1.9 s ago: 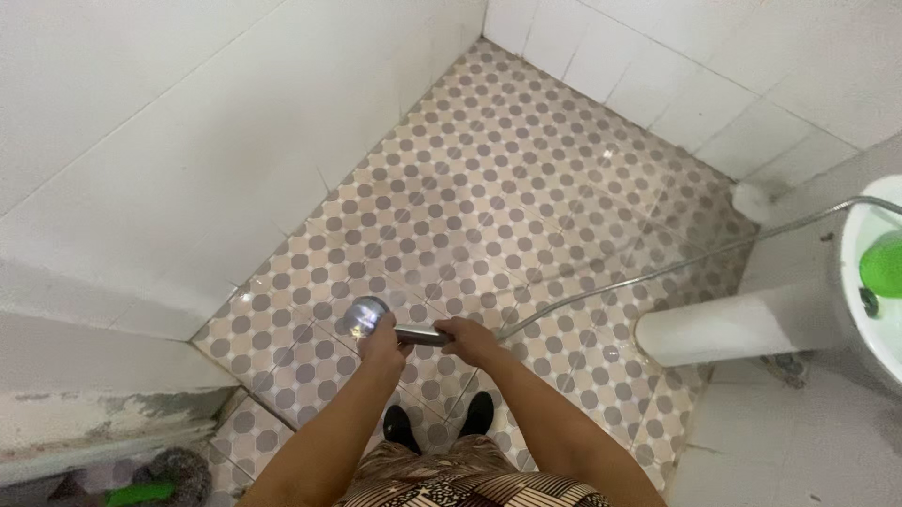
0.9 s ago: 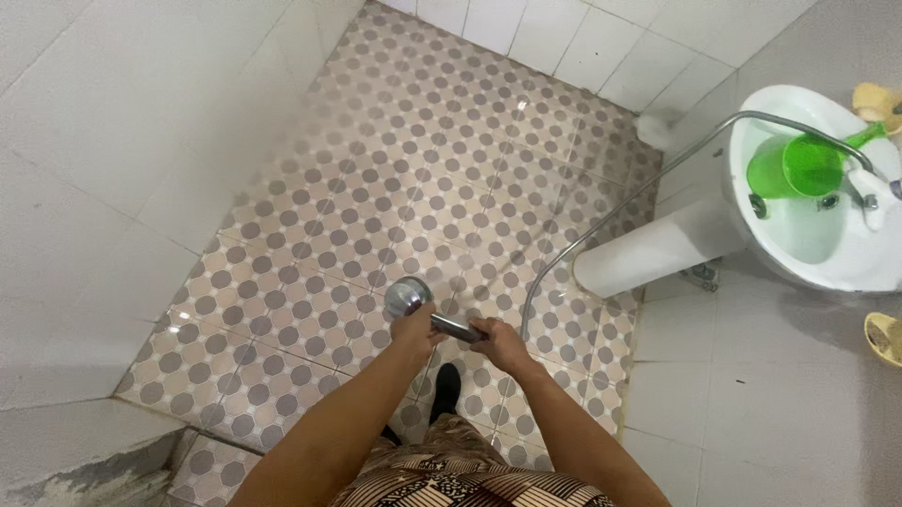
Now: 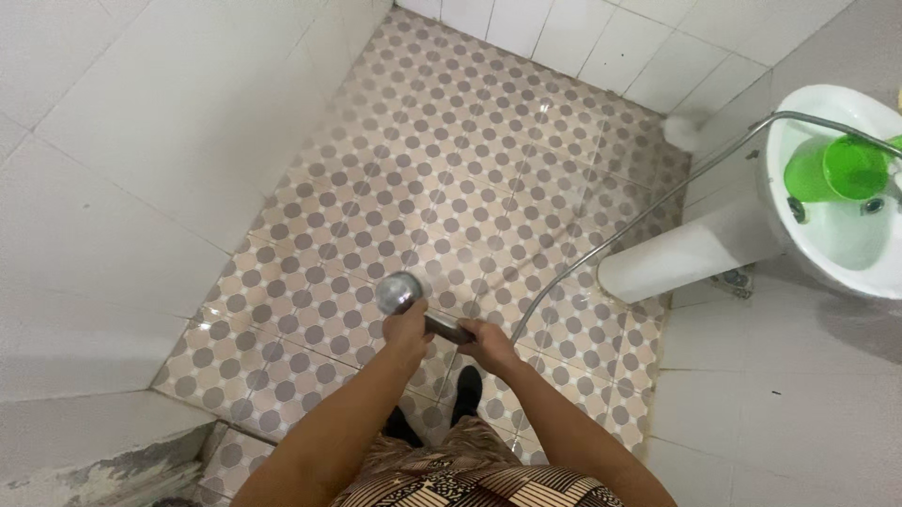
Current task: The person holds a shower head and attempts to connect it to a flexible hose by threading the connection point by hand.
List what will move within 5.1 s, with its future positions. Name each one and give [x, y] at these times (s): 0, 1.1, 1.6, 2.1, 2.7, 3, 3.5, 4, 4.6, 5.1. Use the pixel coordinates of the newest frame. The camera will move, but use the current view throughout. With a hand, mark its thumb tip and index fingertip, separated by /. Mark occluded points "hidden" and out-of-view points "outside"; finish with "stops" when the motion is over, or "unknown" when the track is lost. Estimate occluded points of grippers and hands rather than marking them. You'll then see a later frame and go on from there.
chrome handheld shower head with hose: [414, 306] [518, 284] [587, 383] [613, 411] [718, 493] outside outside [708, 467] [692, 463] [690, 496]
left hand: [424, 303]/[415, 311] [515, 312]/[497, 283] [527, 367]/[534, 328] [560, 369]/[573, 359] [676, 438]/[690, 423] [675, 488]/[684, 476] [678, 456]/[692, 447] [661, 398]/[680, 393] [637, 393]/[658, 388] [639, 411]/[665, 406]
right hand: [461, 352]/[459, 324] [488, 323]/[494, 313] [558, 348]/[539, 348] [590, 368]/[583, 364] [718, 443]/[696, 426] [707, 500]/[688, 485] [712, 488]/[698, 476] [701, 426]/[686, 423] [680, 420]/[666, 415] [680, 439]/[666, 430]

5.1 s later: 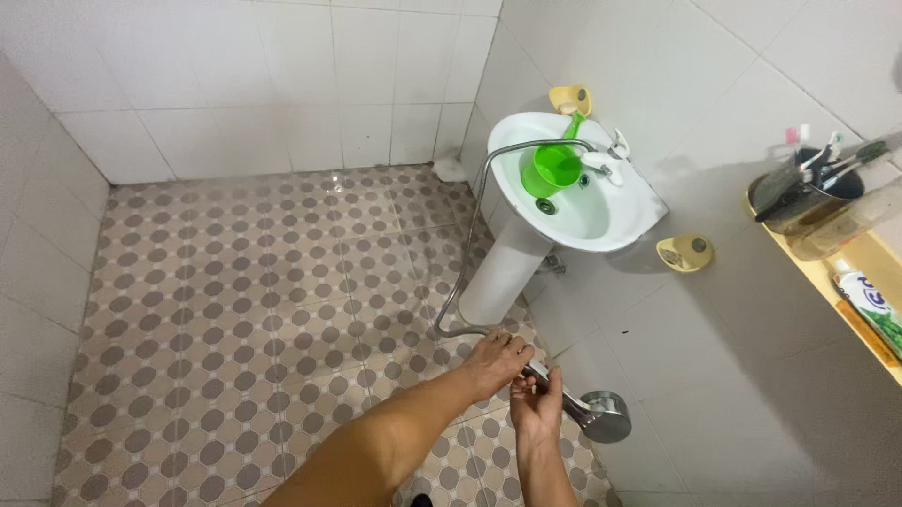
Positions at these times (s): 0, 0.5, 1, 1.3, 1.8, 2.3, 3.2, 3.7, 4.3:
chrome handheld shower head with hose: [581, 406] [540, 361] [522, 350] [523, 349] [508, 343] [486, 336] [459, 314] [431, 305] [395, 289]
left hand: [510, 370]/[523, 352] [470, 339]/[482, 322] [454, 327]/[463, 311] [454, 326]/[462, 312] [436, 325]/[447, 310] [412, 323]/[426, 302] [386, 305]/[396, 288] [361, 306]/[370, 281] [321, 307]/[327, 286]
right hand: [556, 369]/[543, 370] [515, 334]/[504, 333] [498, 320]/[484, 319] [498, 322]/[485, 318] [482, 316]/[470, 315] [460, 310]/[448, 311] [433, 291]/[421, 293] [405, 286]/[395, 289] [365, 278]/[354, 282]

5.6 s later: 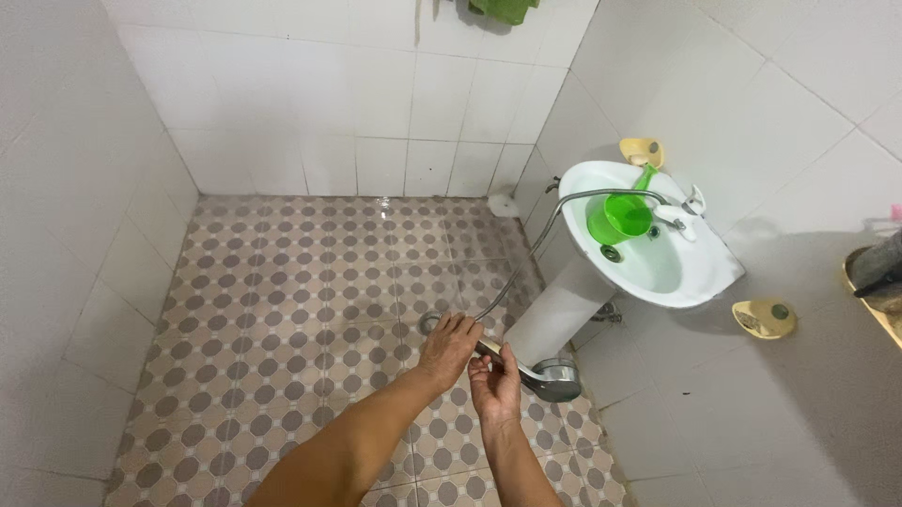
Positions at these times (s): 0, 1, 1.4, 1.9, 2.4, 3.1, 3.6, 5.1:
chrome handheld shower head with hose: [536, 376] [536, 393] [541, 400] [545, 390] [545, 406] [569, 475] outside outside
left hand: [465, 347]/[476, 330] [471, 356]/[483, 341] [478, 361]/[488, 344] [493, 366]/[498, 340] [490, 380]/[500, 356] [510, 442]/[522, 423] outside/[575, 500] outside/[589, 506]
right hand: [505, 345]/[499, 348] [511, 359]/[502, 362] [516, 365]/[506, 368] [516, 357]/[506, 358] [519, 371]/[507, 374] [543, 439]/[529, 440] outside outside

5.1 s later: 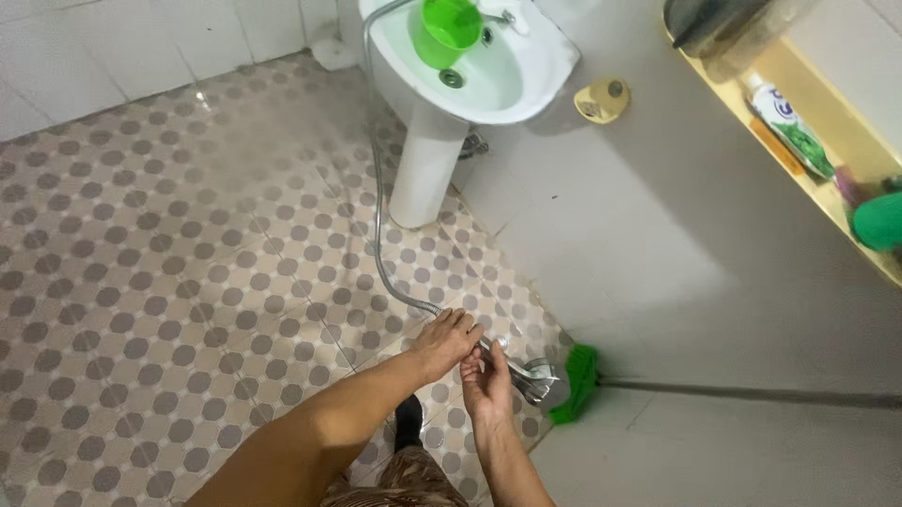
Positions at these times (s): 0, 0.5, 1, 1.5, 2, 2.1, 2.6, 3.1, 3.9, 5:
chrome handheld shower head with hose: [524, 375] [522, 363] [520, 356] [455, 329] [397, 310] [393, 304] [381, 267] [258, 219] [111, 299] [237, 212]
left hand: [466, 347]/[476, 327] [460, 340]/[469, 319] [464, 338]/[466, 322] [395, 329]/[396, 309] [332, 324]/[331, 307] [327, 318]/[327, 302] [302, 294]/[311, 277] [254, 237]/[245, 234] [109, 285]/[123, 294] [245, 204]/[251, 216]
right hand: [494, 345]/[487, 347] [490, 334]/[481, 337] [493, 331]/[488, 333] [427, 310]/[420, 315] [367, 301]/[361, 309] [364, 297]/[360, 304] [339, 267]/[345, 272] [287, 255]/[291, 246] [187, 303]/[179, 285] [294, 218]/[284, 200]

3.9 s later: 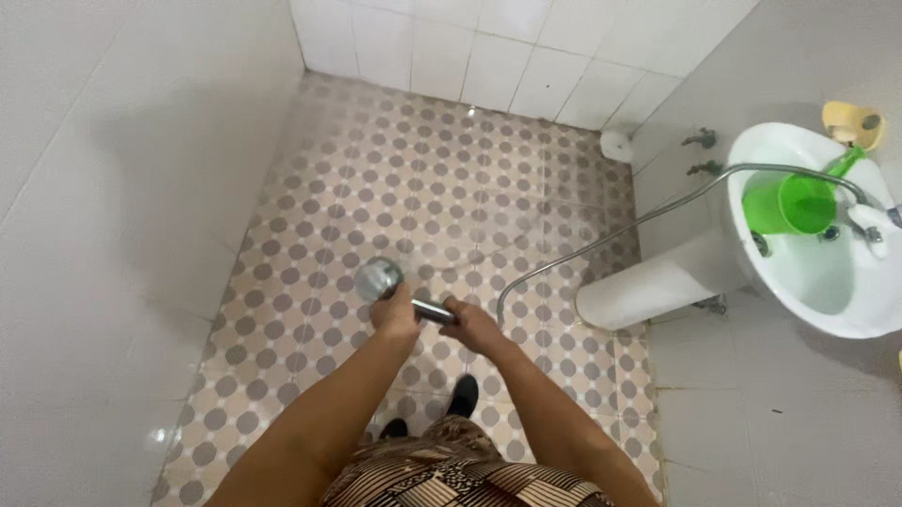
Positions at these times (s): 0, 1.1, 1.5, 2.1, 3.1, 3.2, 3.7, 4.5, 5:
chrome handheld shower head with hose: [399, 293] [513, 281] [523, 263] [520, 226] [522, 199] [516, 197] [475, 197] [537, 199] [546, 212]
left hand: [404, 282]/[401, 289] [523, 278]/[516, 285] [533, 265]/[526, 271] [533, 228]/[523, 236] [534, 198]/[526, 206] [526, 196]/[520, 206] [484, 194]/[483, 206] [551, 199]/[540, 209] [559, 212]/[547, 222]
right hand: [443, 333]/[445, 315] [555, 316]/[557, 297] [558, 298]/[564, 283] [555, 263]/[559, 245] [559, 232]/[562, 214] [555, 227]/[558, 209] [522, 217]/[519, 198] [568, 236]/[574, 219] [574, 252]/[582, 233]

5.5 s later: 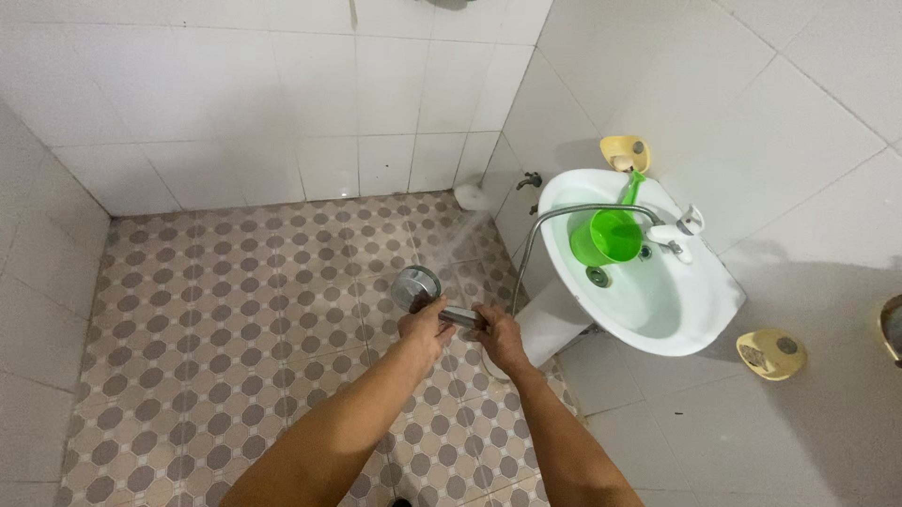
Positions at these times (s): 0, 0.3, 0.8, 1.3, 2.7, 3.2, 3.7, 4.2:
chrome handheld shower head with hose: [431, 300] [434, 304] [437, 308] [428, 304] [411, 295] [404, 288] [408, 280] [420, 279]
left hand: [444, 299]/[441, 307] [447, 302]/[442, 311] [449, 305]/[442, 312] [438, 301]/[434, 312] [421, 290]/[416, 300] [413, 282]/[412, 294] [419, 275]/[413, 285] [431, 274]/[428, 286]
right hand: [471, 337]/[473, 311] [473, 339]/[476, 316] [473, 345]/[477, 324] [468, 340]/[469, 319] [455, 324]/[455, 301] [452, 316]/[448, 293] [455, 307]/[454, 284] [461, 311]/[462, 289]

